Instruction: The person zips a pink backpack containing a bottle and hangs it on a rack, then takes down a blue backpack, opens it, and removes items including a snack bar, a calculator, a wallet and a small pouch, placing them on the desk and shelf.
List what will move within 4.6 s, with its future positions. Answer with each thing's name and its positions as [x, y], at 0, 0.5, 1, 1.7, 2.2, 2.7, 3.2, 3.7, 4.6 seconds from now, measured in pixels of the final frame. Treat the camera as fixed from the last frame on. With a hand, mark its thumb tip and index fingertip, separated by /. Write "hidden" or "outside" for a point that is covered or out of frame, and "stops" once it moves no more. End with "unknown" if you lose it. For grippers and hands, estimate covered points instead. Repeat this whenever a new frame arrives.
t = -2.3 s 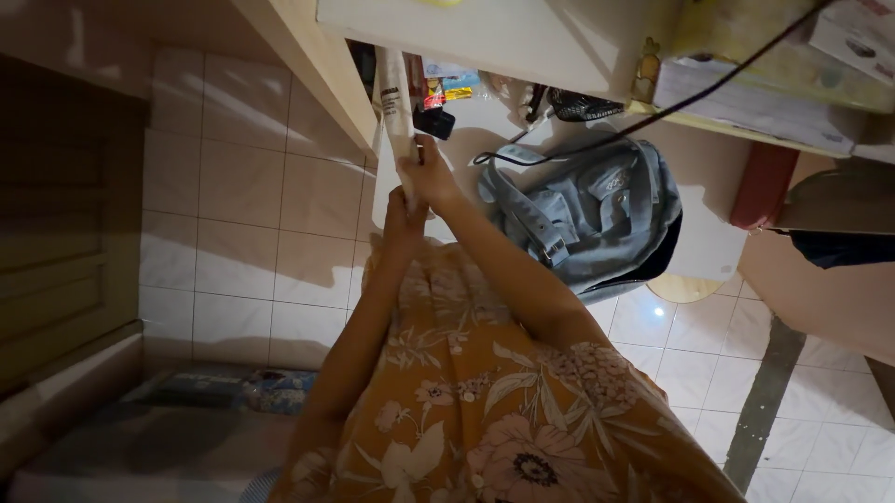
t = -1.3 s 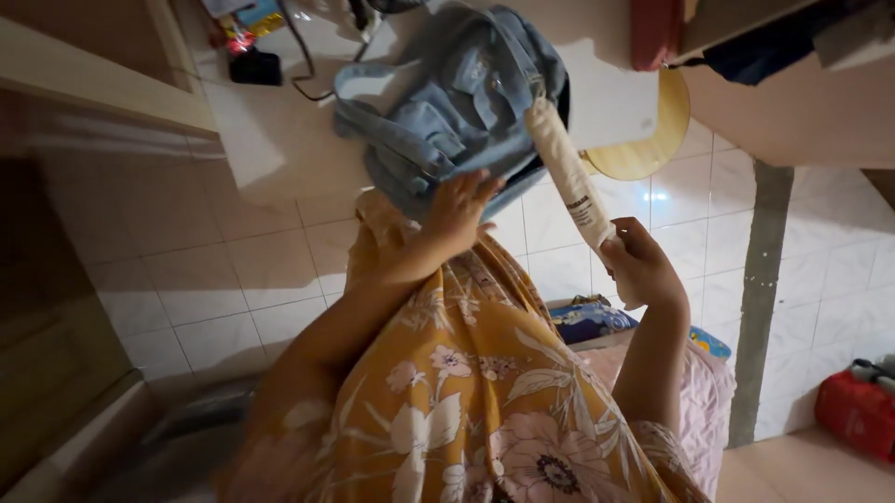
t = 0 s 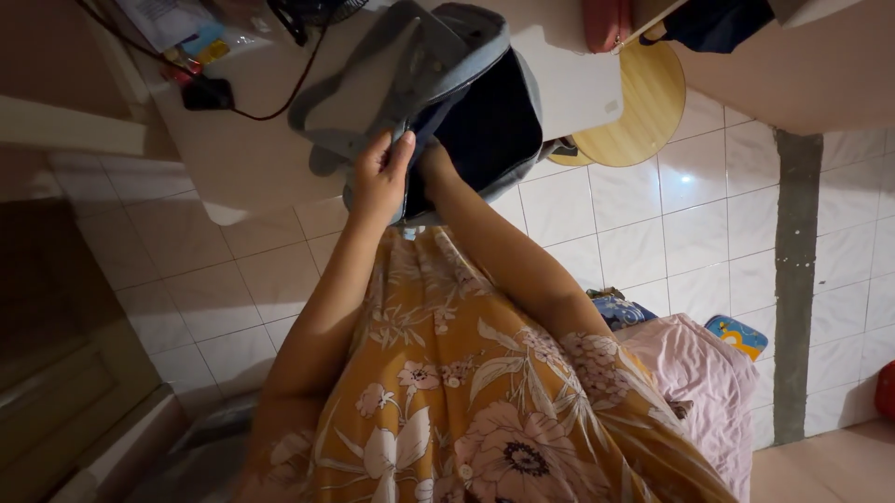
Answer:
colorful card packet in clear plastic: [179, 34] [179, 34] [179, 34] [179, 34] [179, 34] [197, 51] [207, 61] [208, 59] [212, 200]
left hand: [411, 136]/[409, 155] [379, 101]/[381, 111] [400, 112]/[400, 115] [450, 179]/[444, 150] [265, 171]/[267, 167] [209, 176]/[223, 170] [213, 173]/[226, 167] [213, 179]/[227, 170] [238, 193]/[250, 171]
right hand: [416, 135]/[401, 137] [519, 129]/[518, 108] [524, 127]/[521, 110] [480, 143]/[478, 123] [297, 164]/[283, 153] [237, 19]/outside [231, 2]/outside outside [304, 216]/[330, 184]

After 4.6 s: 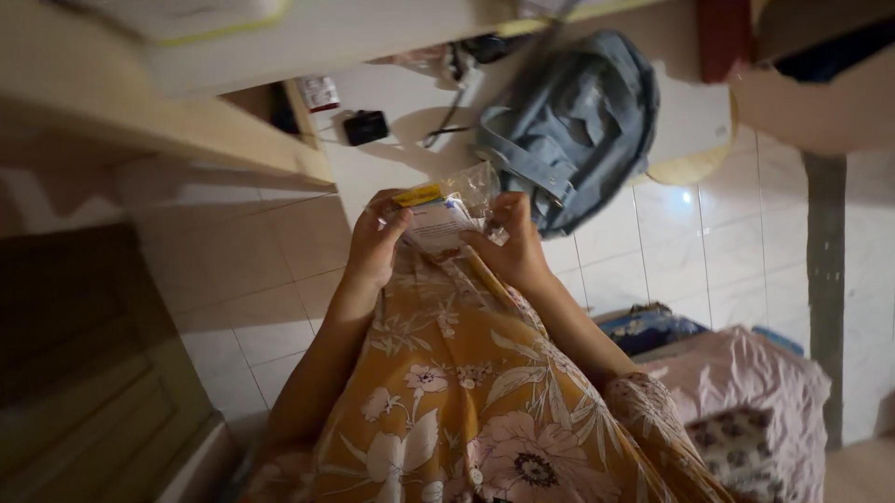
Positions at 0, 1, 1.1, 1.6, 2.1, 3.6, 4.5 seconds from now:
blue backpack: [571, 133] [526, 161] [526, 163] [533, 158] [537, 152] [597, 151] [597, 151]
colorful card packet in clear plastic: [441, 217] [671, 242] [661, 237] [574, 183] [510, 184] hidden hidden
left hand: [404, 211]/[405, 191] [552, 229]/[553, 214] [549, 221]/[546, 208] [514, 188]/[511, 181] [492, 176]/[486, 165] [381, 227]/[391, 227] [397, 224]/[404, 222]
right hand: [464, 235]/[495, 205] [672, 263]/[668, 254] [662, 259]/[658, 250] [574, 198]/[571, 193] [485, 202]/[486, 207] [367, 90]/[377, 77] [366, 64]/[380, 53]

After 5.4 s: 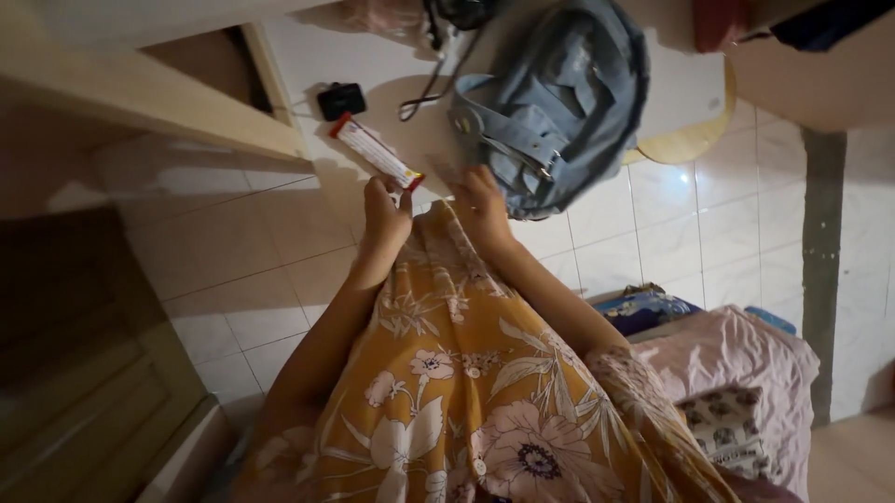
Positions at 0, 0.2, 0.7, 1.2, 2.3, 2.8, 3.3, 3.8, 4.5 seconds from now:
blue backpack: [552, 109] [552, 109] [517, 107] [504, 111] [491, 126] stops
pill blister pack: [445, 168] [540, 178] [605, 147] [624, 111] [561, 126] [548, 119] [538, 121] hidden hidden
left hand: [407, 191]/[395, 179] [470, 196]/[471, 183] [550, 116]/[541, 85] [558, 119]/[562, 95] [524, 106]/[524, 94] [523, 105]/[519, 98] [533, 108]/[530, 100] [535, 106]/[533, 98] [535, 118]/[534, 100]
right hand: [457, 195]/[457, 187] [539, 190]/[543, 186] [609, 154]/[610, 156] [622, 123]/[626, 114] [575, 128]/[570, 111] [555, 103]/[552, 94] [541, 105]/[536, 99] [534, 95]/[534, 83] [560, 114]/[554, 101]

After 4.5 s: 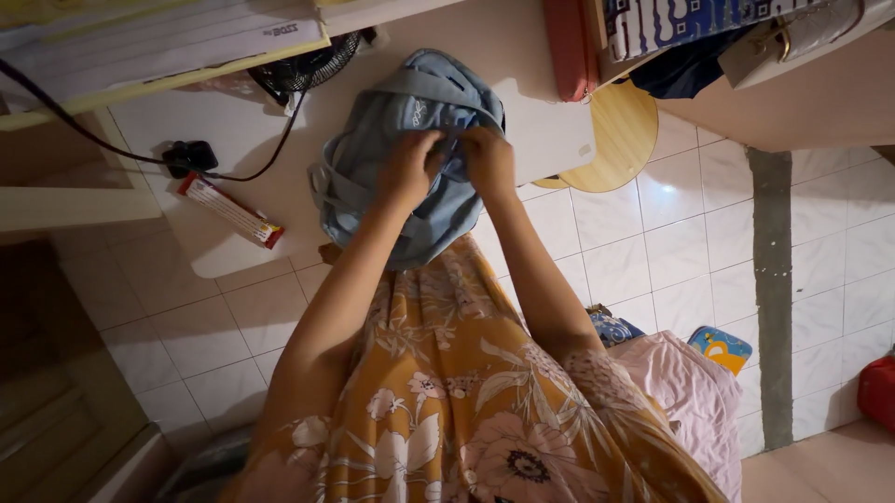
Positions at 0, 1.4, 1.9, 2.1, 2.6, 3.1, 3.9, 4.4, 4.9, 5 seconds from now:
blue backpack: [408, 156] [405, 165] [424, 184] [424, 184] [424, 184] [416, 205] [407, 225] [405, 216] [378, 225] [369, 215]
red and white snack bar: [229, 210] [168, 227] [205, 249] [250, 288] [500, 295] [512, 297] hidden hidden hidden hidden
left hand: [441, 154]/[438, 136] [258, 218]/[218, 215] [280, 244]/[258, 232] [313, 298]/[295, 269] [466, 295]/[465, 263] [434, 251]/[458, 227] [390, 247]/[409, 222] [413, 250]/[427, 232] [409, 295]/[412, 277] [361, 293]/[360, 279]
right hand: [471, 146]/[464, 134] [415, 191]/[404, 177] [310, 267]/[301, 255] [323, 279]/[332, 258] [518, 277]/[521, 259] [505, 281]/[526, 260] [406, 224]/[423, 208] [451, 254]/[448, 249] [455, 263]/[455, 255] [418, 266]/[418, 260]

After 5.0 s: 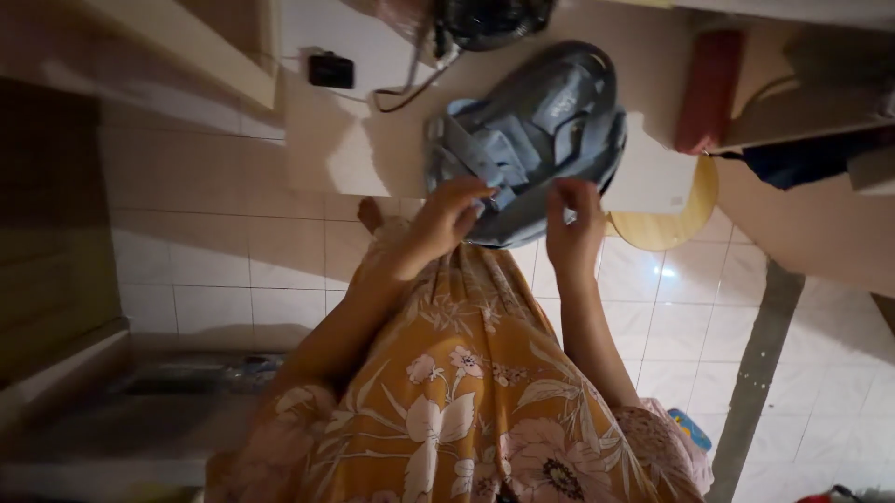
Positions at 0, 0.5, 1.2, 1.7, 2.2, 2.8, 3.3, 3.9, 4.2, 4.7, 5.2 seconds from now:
blue backpack: [529, 144] [529, 144] [529, 144] [529, 144] [529, 144] [510, 144] [506, 138] [480, 134] [485, 138] [471, 136] [476, 138]
small pink drawstring pouch: [400, 17] [400, 17] [397, 77] [394, 127] [530, 212] [581, 225] [539, 145] [537, 150] [536, 152] [533, 157] hidden
left hand: [478, 207]/[491, 188] [333, 149]/[330, 121] [337, 137]/[346, 122] [360, 124]/[381, 106] [501, 200]/[501, 181] [505, 172]/[527, 156] [497, 150]/[523, 144] [493, 179]/[513, 175] [500, 186]/[518, 182] [484, 162]/[500, 155] [502, 215]/[517, 190]
right hand: [552, 194]/[557, 186] [362, 46]/[371, 1] [442, 13]/[450, 5] [427, 169]/[428, 152] [540, 239]/[553, 216] [590, 246]/[594, 233] [526, 147]/[536, 140] [524, 180]/[538, 158] [572, 199]/[574, 177] [563, 155]/[565, 158] [548, 211]/[541, 199]

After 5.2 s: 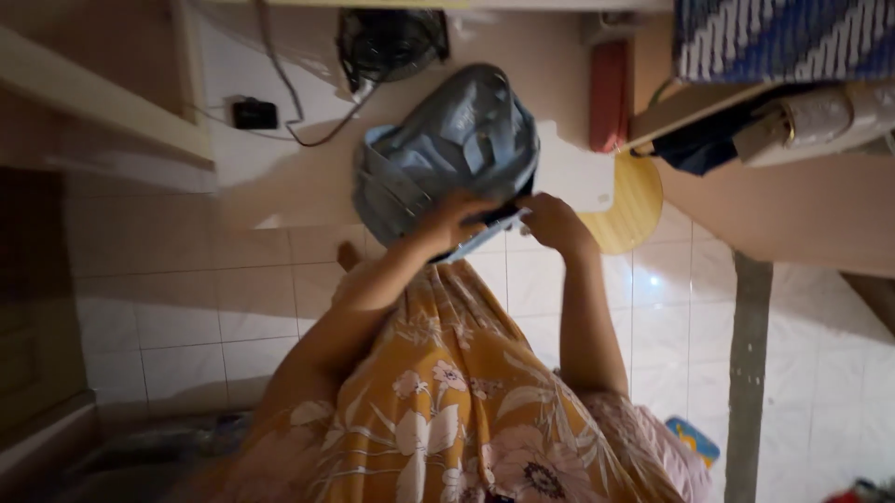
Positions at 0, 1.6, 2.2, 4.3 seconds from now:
blue backpack: [447, 161] [499, 153] [473, 165] [480, 174]
small white and yellow box: hidden outside [533, 236] hidden
left hand: [485, 228]/[495, 201] [458, 218]/[467, 203] [483, 223]/[481, 200] [437, 169]/[439, 133]
right hand: [527, 217]/[519, 207] outside [541, 244]/[536, 248] outside

